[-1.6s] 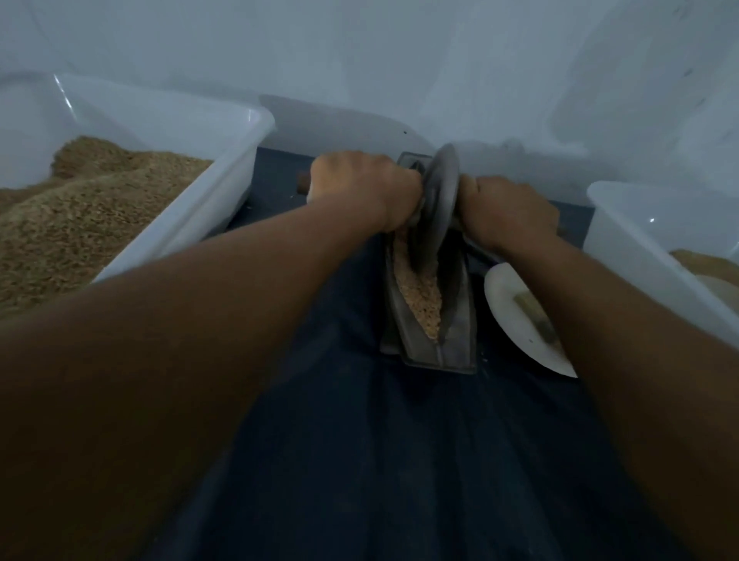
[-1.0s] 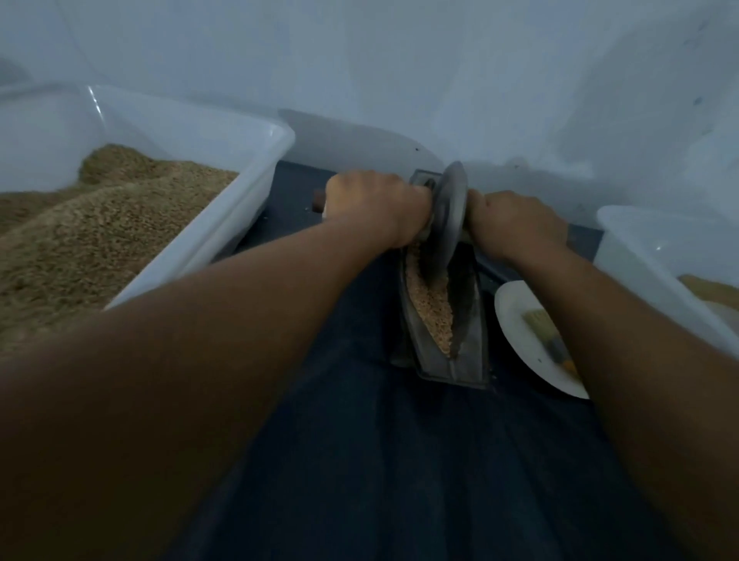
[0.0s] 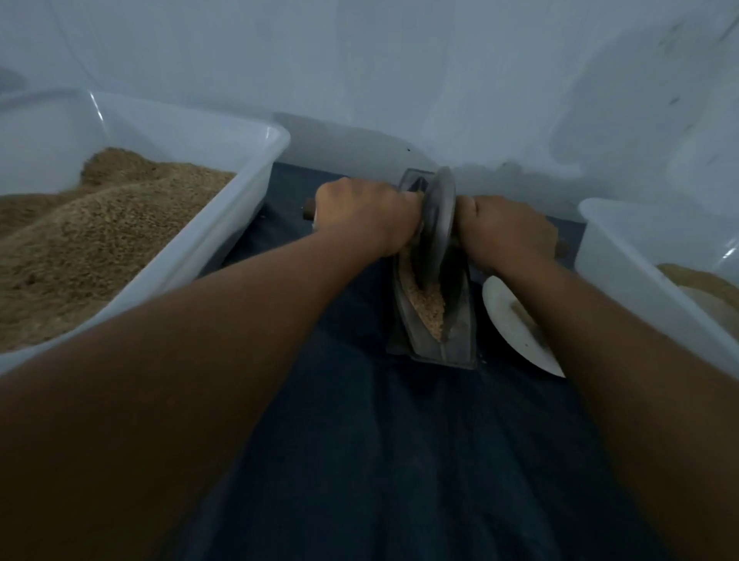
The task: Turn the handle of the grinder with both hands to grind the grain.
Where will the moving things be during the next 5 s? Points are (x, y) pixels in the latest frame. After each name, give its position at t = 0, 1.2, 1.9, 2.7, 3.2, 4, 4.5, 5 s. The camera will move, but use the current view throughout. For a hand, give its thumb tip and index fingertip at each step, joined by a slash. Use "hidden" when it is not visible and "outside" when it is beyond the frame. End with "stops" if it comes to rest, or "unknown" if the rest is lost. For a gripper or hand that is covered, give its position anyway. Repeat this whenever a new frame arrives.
metal grinding wheel with wooden axle handle: (436, 227) (439, 238) (434, 218) (434, 219) (442, 244) (435, 200) (435, 216) (439, 247)
left hand: (408, 187)/(390, 217) (408, 199)/(376, 234) (404, 182)/(388, 208) (404, 180)/(384, 209) (411, 203)/(377, 239) (413, 168)/(387, 187) (406, 179)/(387, 208) (409, 210)/(375, 238)
right hand: (468, 192)/(474, 227) (469, 208)/(475, 247) (460, 181)/(466, 210) (461, 184)/(466, 218) (480, 219)/(486, 261) (457, 179)/(459, 201) (464, 184)/(469, 220) (486, 218)/(487, 257)

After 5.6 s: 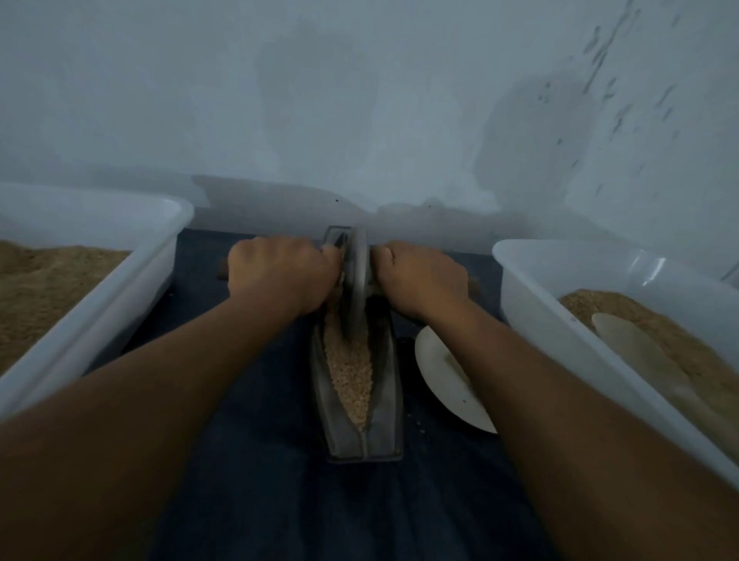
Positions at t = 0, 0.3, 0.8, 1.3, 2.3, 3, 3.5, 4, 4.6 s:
metal grinding wheel with wooden axle handle: (357, 279) (347, 267) (354, 292) (350, 302) (348, 282) (358, 299) (355, 263) (353, 284) (358, 297)
left hand: (328, 241)/(304, 270) (321, 235)/(299, 257) (319, 257)/(293, 289) (316, 261)/(290, 294) (313, 248)/(289, 275) (320, 261)/(294, 300) (319, 235)/(300, 253) (314, 251)/(295, 281) (315, 261)/(303, 294)
right hand: (383, 244)/(392, 274) (367, 229)/(379, 256) (383, 255)/(392, 286) (383, 264)/(394, 292) (374, 239)/(389, 274) (390, 262)/(397, 285) (374, 229)/(377, 249) (376, 243)/(388, 271) (387, 260)/(396, 289)

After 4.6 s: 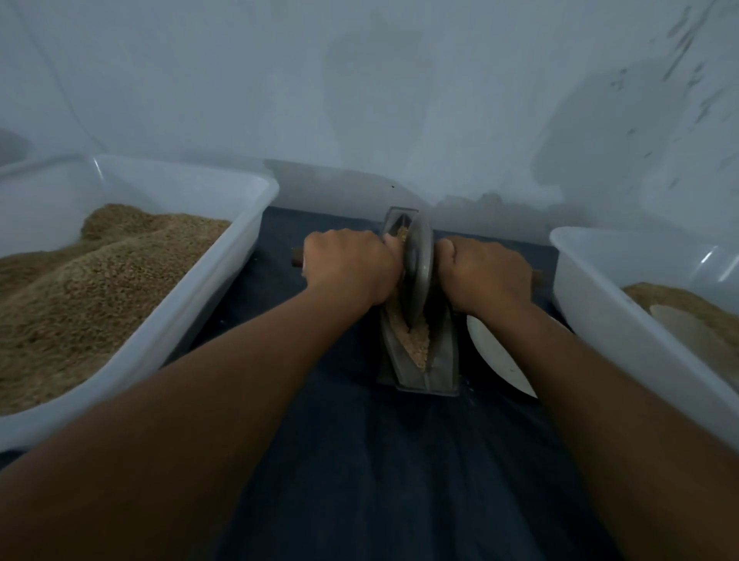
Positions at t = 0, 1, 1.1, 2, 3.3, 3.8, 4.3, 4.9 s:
metal grinding wheel with wooden axle handle: (418, 268) (419, 262) (422, 270) (418, 254) (429, 286) (417, 258) (414, 247) (422, 283)
left hand: (382, 234)/(370, 262) (387, 229)/(371, 256) (390, 239)/(369, 265) (387, 223)/(370, 246) (407, 250)/(372, 266) (388, 225)/(372, 249) (381, 217)/(369, 244) (391, 246)/(363, 265)
right hand: (447, 237)/(453, 265) (444, 231)/(449, 257) (449, 243)/(455, 272) (440, 225)/(441, 243) (460, 264)/(461, 294) (442, 226)/(445, 251) (432, 215)/(428, 217) (435, 250)/(462, 280)

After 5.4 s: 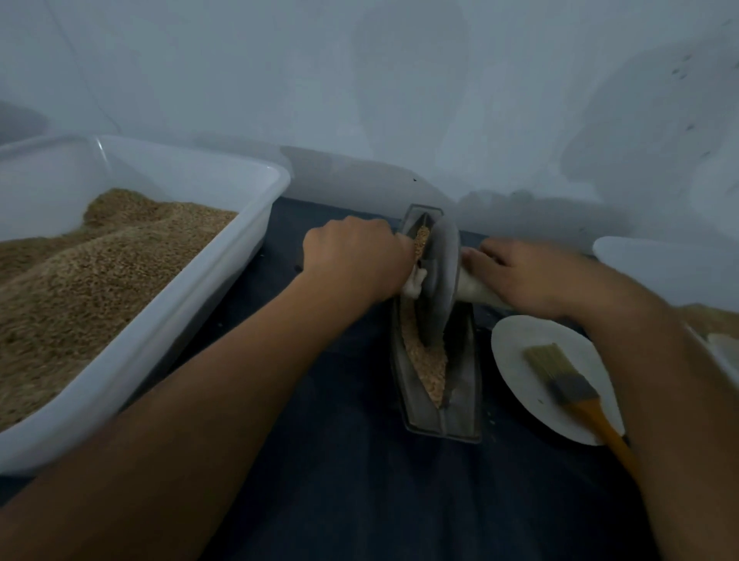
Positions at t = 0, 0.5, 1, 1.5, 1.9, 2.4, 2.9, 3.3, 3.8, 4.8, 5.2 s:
metal grinding wheel with wooden axle handle: (440, 281) (433, 248) (447, 299) (437, 263) (426, 245) (432, 293) (432, 279) (444, 248) (438, 290) (430, 251) (437, 287)
left hand: (395, 230)/(374, 253) (406, 205)/(392, 203) (395, 253)/(383, 248) (386, 205)/(394, 208) (391, 204)/(384, 205) (401, 265)/(386, 254) (379, 234)/(376, 237) (416, 216)/(411, 214) (397, 242)/(390, 249) (409, 209)/(404, 208) (403, 232)/(394, 241)
right hand: (461, 248)/(484, 277) (467, 207)/(482, 228) (480, 293)/(490, 289) (470, 256)/(481, 260) (470, 215)/(466, 227) (467, 302)/(479, 275) (470, 281)/(477, 269) (479, 239)/(478, 252) (484, 284)/(509, 292) (467, 241)/(466, 234) (474, 280)/(490, 288)

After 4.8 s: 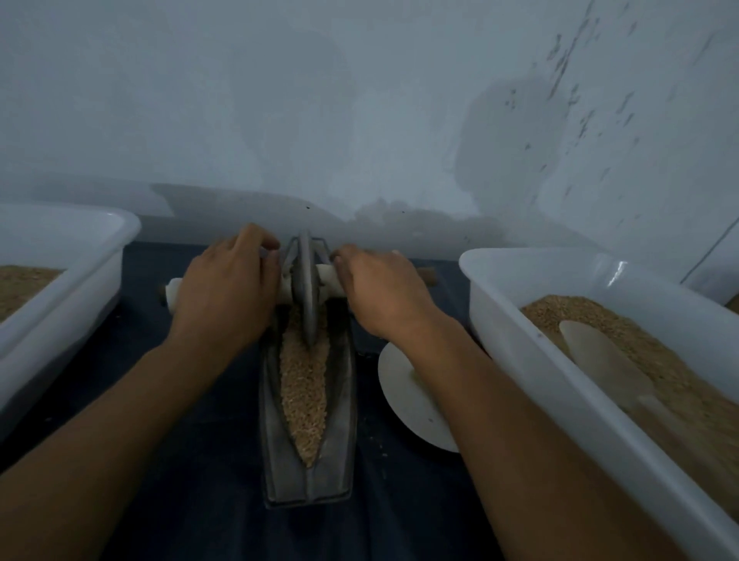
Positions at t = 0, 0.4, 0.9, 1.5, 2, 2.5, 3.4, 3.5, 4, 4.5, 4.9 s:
metal grinding wheel with wooden axle handle: (307, 286) (315, 323) (315, 323) (309, 289) (324, 344) (316, 278) (318, 337) (316, 318) (302, 277) (300, 346) (305, 295)
left hand: (274, 247)/(271, 246) (273, 271)/(266, 281) (272, 261)/(263, 273) (268, 247)/(264, 253) (279, 293)/(271, 299) (292, 250)/(286, 257) (272, 336)/(273, 321) (276, 316)/(276, 303) (260, 288)/(270, 268) (259, 377)/(257, 320) (256, 297)/(261, 286)
right hand: (344, 271)/(343, 263) (347, 312)/(368, 315) (352, 324)/(370, 324) (336, 269)/(338, 275) (353, 355)/(380, 324) (344, 265)/(348, 269) (348, 342)/(370, 326) (344, 315)/(355, 310) (336, 261)/(335, 263) (343, 371)/(339, 323) (335, 300)/(328, 289)

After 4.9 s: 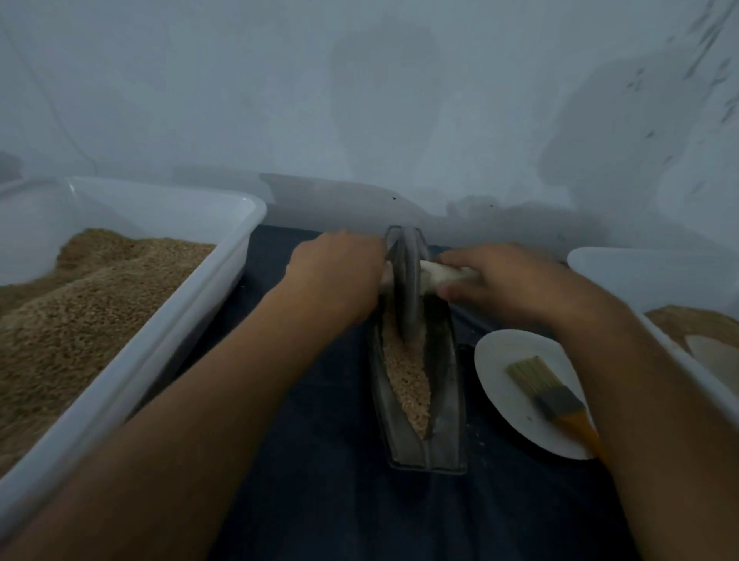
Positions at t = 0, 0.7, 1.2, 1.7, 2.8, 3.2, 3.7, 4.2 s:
metal grinding wheel with wooden axle handle: (409, 281) (428, 317) (418, 297) (406, 267) (401, 257) (420, 298) (418, 312) (413, 266)
left hand: (365, 279)/(369, 269) (400, 319)/(388, 289) (391, 296)/(380, 274) (367, 273)/(371, 254) (363, 269)/(367, 254) (396, 293)/(380, 271) (397, 307)/(380, 284) (378, 271)/(379, 255)
right hand: (439, 287)/(430, 277) (457, 344)/(470, 302) (443, 307)/(456, 298) (433, 275)/(430, 253) (435, 257)/(426, 238) (444, 312)/(454, 285) (448, 326)/(467, 302) (444, 264)/(437, 261)

